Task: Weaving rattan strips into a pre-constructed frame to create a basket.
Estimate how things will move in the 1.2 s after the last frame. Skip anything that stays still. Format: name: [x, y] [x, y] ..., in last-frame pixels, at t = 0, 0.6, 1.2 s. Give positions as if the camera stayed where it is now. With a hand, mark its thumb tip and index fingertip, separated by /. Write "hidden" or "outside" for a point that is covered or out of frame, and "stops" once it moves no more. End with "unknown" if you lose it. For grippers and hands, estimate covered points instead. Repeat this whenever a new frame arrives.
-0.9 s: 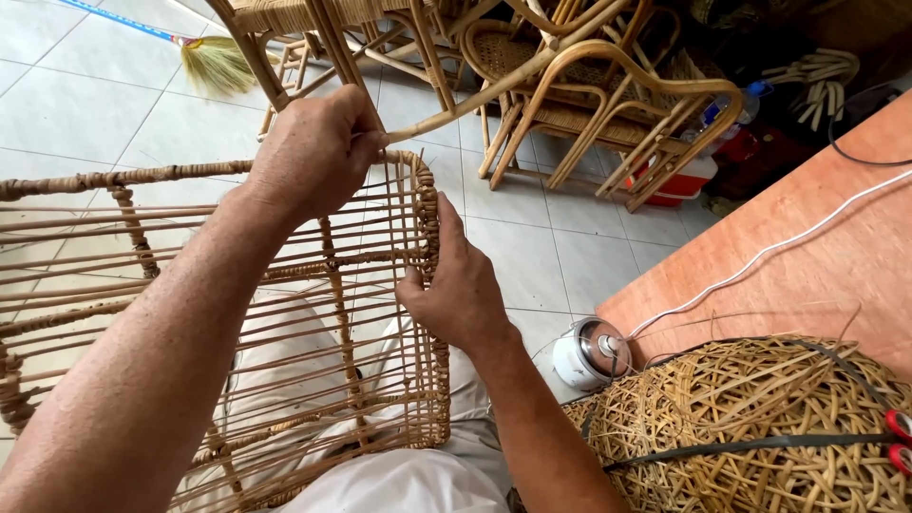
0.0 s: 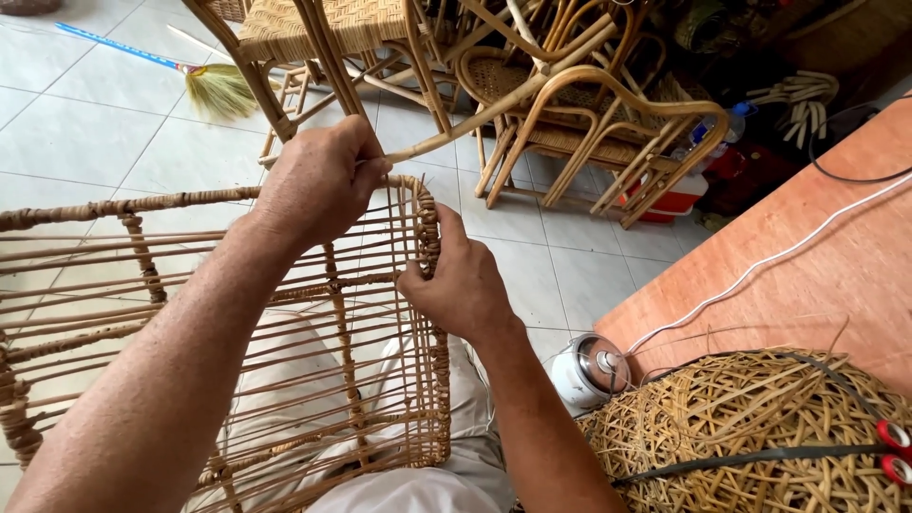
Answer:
rattan basket frame: [264, 339] [269, 334] [285, 333]
long pale rattan strip: [482, 117] [473, 134] [468, 143]
right hand: [416, 272]/[433, 205] [416, 311]/[438, 228] [418, 318]/[447, 238]

